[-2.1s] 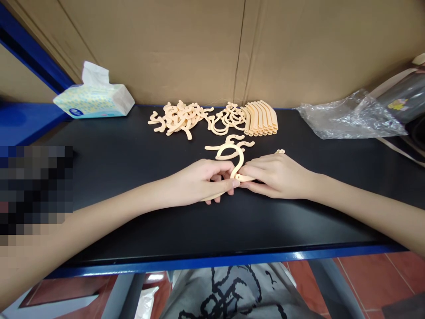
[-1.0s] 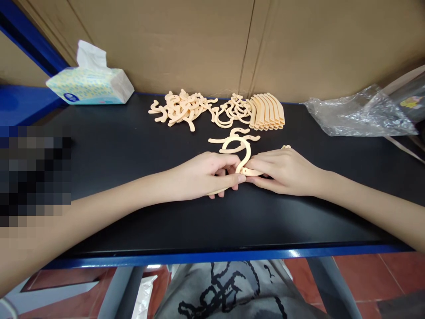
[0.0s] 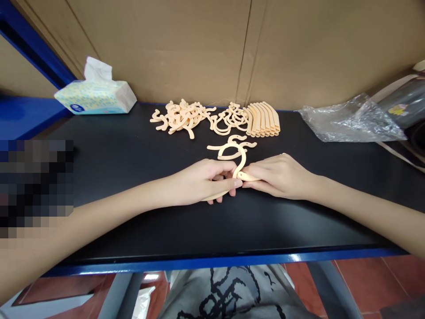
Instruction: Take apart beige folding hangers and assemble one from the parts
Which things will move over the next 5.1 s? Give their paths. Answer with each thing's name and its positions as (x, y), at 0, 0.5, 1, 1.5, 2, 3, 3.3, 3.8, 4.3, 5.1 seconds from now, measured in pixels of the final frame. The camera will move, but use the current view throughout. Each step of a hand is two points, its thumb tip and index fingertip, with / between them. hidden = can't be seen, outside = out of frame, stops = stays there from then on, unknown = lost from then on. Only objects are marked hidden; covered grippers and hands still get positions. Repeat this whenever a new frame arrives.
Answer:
beige hanger arm with hook: (236, 172) (236, 172) (237, 172) (237, 168) (234, 167) (227, 179) (227, 179) (227, 184) stops
beige slotted hanger arm: (248, 177) (248, 179) (247, 180) (249, 177) (247, 181) (245, 180) (245, 181) (296, 153) (294, 152) (292, 155)
left hand: (247, 185)/(239, 192) (251, 184)/(238, 190) (247, 184)/(241, 188) (245, 175)/(238, 186) (246, 173)/(244, 174) (243, 171)/(251, 170) (242, 173)/(251, 173) (243, 176)/(249, 171) (244, 178)/(249, 173) (245, 178)/(246, 175)

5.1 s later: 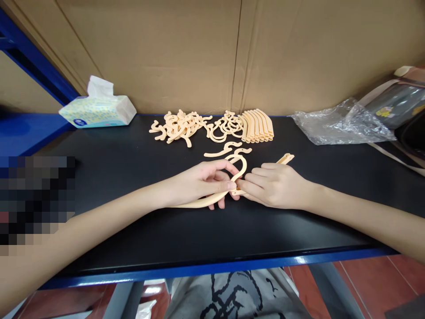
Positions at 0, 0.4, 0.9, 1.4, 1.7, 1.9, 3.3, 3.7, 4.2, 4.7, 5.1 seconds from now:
left hand: (240, 185)/(241, 181) (239, 185)/(240, 182) (240, 185)/(240, 182) (242, 183)/(241, 181) (243, 183)/(240, 180) (241, 182)/(239, 181) (240, 184)/(233, 181) (240, 186)/(232, 183) (237, 180)/(239, 183) (237, 188)/(236, 188) (239, 192)/(236, 191)
right hand: (240, 191)/(244, 186) (240, 191)/(247, 187) (240, 191)/(247, 187) (239, 191)/(246, 186) (239, 191)/(246, 186) (240, 191)/(245, 186) (244, 183)/(241, 181) (241, 187)/(244, 183) stops

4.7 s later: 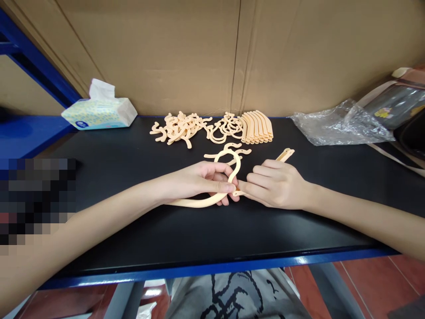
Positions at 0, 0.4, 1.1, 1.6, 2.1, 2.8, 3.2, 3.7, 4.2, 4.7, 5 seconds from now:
beige hanger arm with hook: (222, 195) (222, 197) (225, 187) (230, 175) (227, 187) (246, 183) (250, 183) (251, 181) (252, 179) (254, 175) (254, 175)
beige slotted hanger arm: (284, 157) (285, 158) (241, 185) (248, 182) (241, 154) (241, 141) (239, 155) (238, 160) (240, 160) (243, 157) (245, 157)
left hand: (237, 189)/(236, 189) (239, 193)/(236, 192) (236, 176)/(237, 185) (243, 183)/(234, 190) (241, 195)/(223, 196) (231, 191)/(235, 185) (231, 191)/(236, 183) (233, 191)/(235, 182) (224, 173)/(231, 166) (222, 170)/(222, 163) (225, 175)/(225, 168)
right hand: (243, 188)/(243, 185) (243, 188)/(243, 186) (240, 190)/(245, 183) (241, 186)/(243, 174) (248, 176)/(235, 172) (254, 164)/(246, 167) (258, 162)/(251, 170) (260, 160)/(251, 166) (261, 159)/(250, 162) (261, 157)/(257, 162) (261, 156)/(259, 160)

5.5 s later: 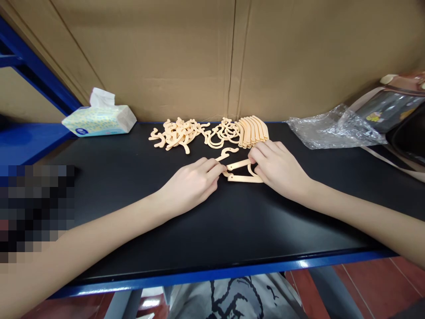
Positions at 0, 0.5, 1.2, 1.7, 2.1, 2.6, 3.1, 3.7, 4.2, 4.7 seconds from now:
beige hanger arm with hook: (251, 179) (245, 182) (235, 185) (239, 183) (238, 182) (238, 181) (240, 182) (238, 183) (239, 182) (241, 185)
beige slotted hanger arm: (242, 163) (237, 165) (240, 164) (249, 161) (249, 159) (251, 158) (249, 157) (247, 157) (252, 147) (253, 145)
small beige hooked hanger end piece: (226, 175) (223, 171) (223, 180) (223, 181) (223, 181) (222, 182) (222, 182) (223, 181) (223, 181) (225, 186)
left hand: (218, 177)/(225, 172) (223, 177)/(219, 173) (224, 185)/(216, 188) (226, 185)/(216, 188) (226, 187)/(217, 188) (225, 188)/(215, 189) (225, 189)/(216, 189) (226, 187)/(215, 189) (228, 188)/(214, 189) (233, 193)/(218, 190)
right hand: (257, 161)/(254, 164) (246, 168)/(248, 168) (241, 186)/(243, 186) (243, 185)/(246, 185) (242, 182)/(246, 182) (242, 182)/(248, 181) (240, 186)/(248, 182) (239, 187)/(243, 185) (240, 185)/(241, 181) (239, 190)/(242, 186)

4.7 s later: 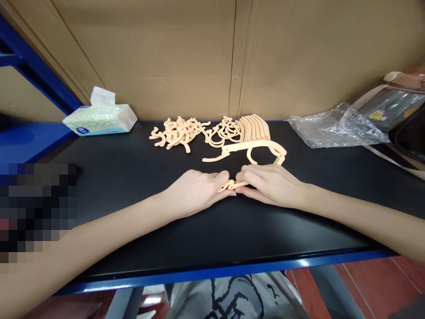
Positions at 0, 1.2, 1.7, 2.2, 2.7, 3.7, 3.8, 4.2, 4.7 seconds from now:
beige hanger arm with hook: (242, 184) (237, 187) (239, 188) (257, 202) (258, 203) (251, 186) (250, 187) (250, 181) (243, 175)
beige slotted hanger arm: (254, 144) (252, 153) (249, 152) (274, 139) (269, 133) (259, 121) (257, 120) (256, 121) (247, 134)
small beige hooked hanger end piece: (226, 185) hidden (222, 192) (219, 220) (225, 200) (234, 164) (235, 167) (238, 170) (228, 168)
left hand: (234, 192)/(218, 189) (233, 193)/(214, 191) (232, 196)/(215, 192) (232, 237)/(211, 213) (214, 221)/(216, 216) (219, 185)/(224, 193) (220, 191)/(229, 196) (230, 203)/(234, 196) (219, 187)/(235, 185)
right hand: (240, 189)/(242, 185) (240, 191)/(241, 187) (238, 192)/(243, 187) (245, 176)/(252, 173) (254, 158)/(259, 160) (254, 154)/(256, 145) (253, 155)/(254, 146) (252, 157)/(250, 145) (253, 162)/(244, 154)

